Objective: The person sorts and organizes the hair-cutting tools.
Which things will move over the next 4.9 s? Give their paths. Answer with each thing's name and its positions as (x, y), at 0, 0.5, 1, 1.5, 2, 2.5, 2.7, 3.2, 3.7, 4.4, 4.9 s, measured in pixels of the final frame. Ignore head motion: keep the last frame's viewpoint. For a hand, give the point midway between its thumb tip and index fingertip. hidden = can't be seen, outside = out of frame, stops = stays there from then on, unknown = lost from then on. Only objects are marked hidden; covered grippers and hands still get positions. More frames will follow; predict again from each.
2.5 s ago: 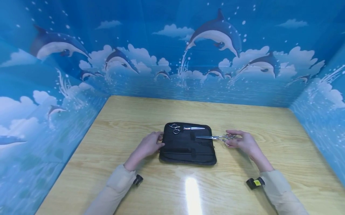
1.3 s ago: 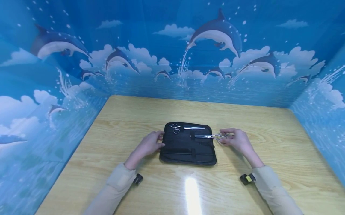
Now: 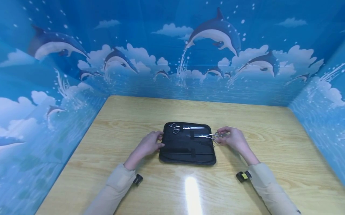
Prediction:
silver thinning scissors: (206, 136) (204, 136) (202, 136) (200, 136) (200, 135) (200, 135) (199, 135) (198, 135) (197, 135) (196, 135) (194, 135)
right hand: (216, 136) (214, 136) (213, 136) (210, 135) (211, 135) (212, 136) (212, 136) (211, 135) (210, 135) (208, 134) (206, 135)

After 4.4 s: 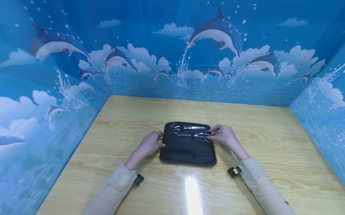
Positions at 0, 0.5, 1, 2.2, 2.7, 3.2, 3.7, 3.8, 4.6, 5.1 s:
silver thinning scissors: (196, 135) (194, 135) (193, 135) (189, 136) (188, 135) (187, 135) (186, 135) (186, 136) (190, 131) (190, 131)
left hand: (164, 139) (164, 140) (164, 139) (164, 139) (164, 139) (164, 139) (164, 140) (164, 140) (165, 128) (166, 127)
right hand: (208, 135) (207, 135) (206, 135) (202, 134) (201, 134) (200, 134) (200, 135) (200, 134) (214, 131) (211, 132)

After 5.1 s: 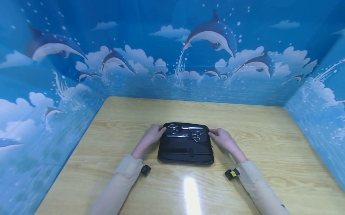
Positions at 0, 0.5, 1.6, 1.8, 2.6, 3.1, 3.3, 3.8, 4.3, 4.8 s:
black zippered tool case: (186, 143) (186, 144) (186, 138) stops
left hand: (163, 128) (163, 126) (164, 122) (164, 121) (164, 119) (163, 118) (163, 117) (163, 117) (164, 117) (168, 117)
right hand: (208, 131) (208, 131) (209, 124) (209, 124) (210, 123) stops

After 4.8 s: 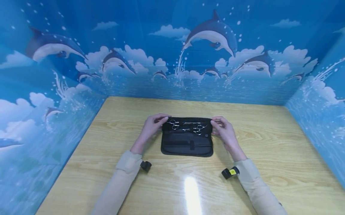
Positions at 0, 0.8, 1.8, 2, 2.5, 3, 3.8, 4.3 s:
black zippered tool case: (187, 137) (187, 141) (187, 143) stops
left hand: (168, 117) (169, 127) (168, 143) (168, 146) (168, 150) (173, 144) (180, 144) (179, 143)
right hand: (211, 121) (210, 129) (210, 147) (210, 150) (209, 155) (208, 156) (213, 137) (214, 138)

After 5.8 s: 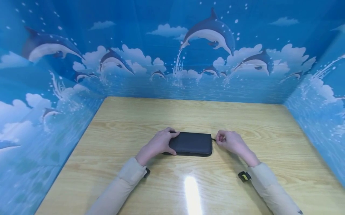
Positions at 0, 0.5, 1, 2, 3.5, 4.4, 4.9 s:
right hand: (218, 142) (214, 142) (215, 143) (216, 150) (212, 157) (206, 158) (204, 158)

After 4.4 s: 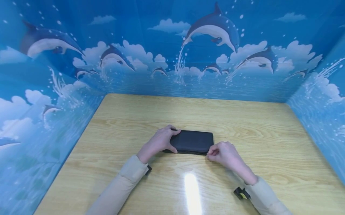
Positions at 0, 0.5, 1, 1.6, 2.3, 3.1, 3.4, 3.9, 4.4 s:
right hand: (208, 157) (205, 157) (201, 156) (199, 155) (192, 155) (186, 155) (185, 154) (181, 154) (180, 154)

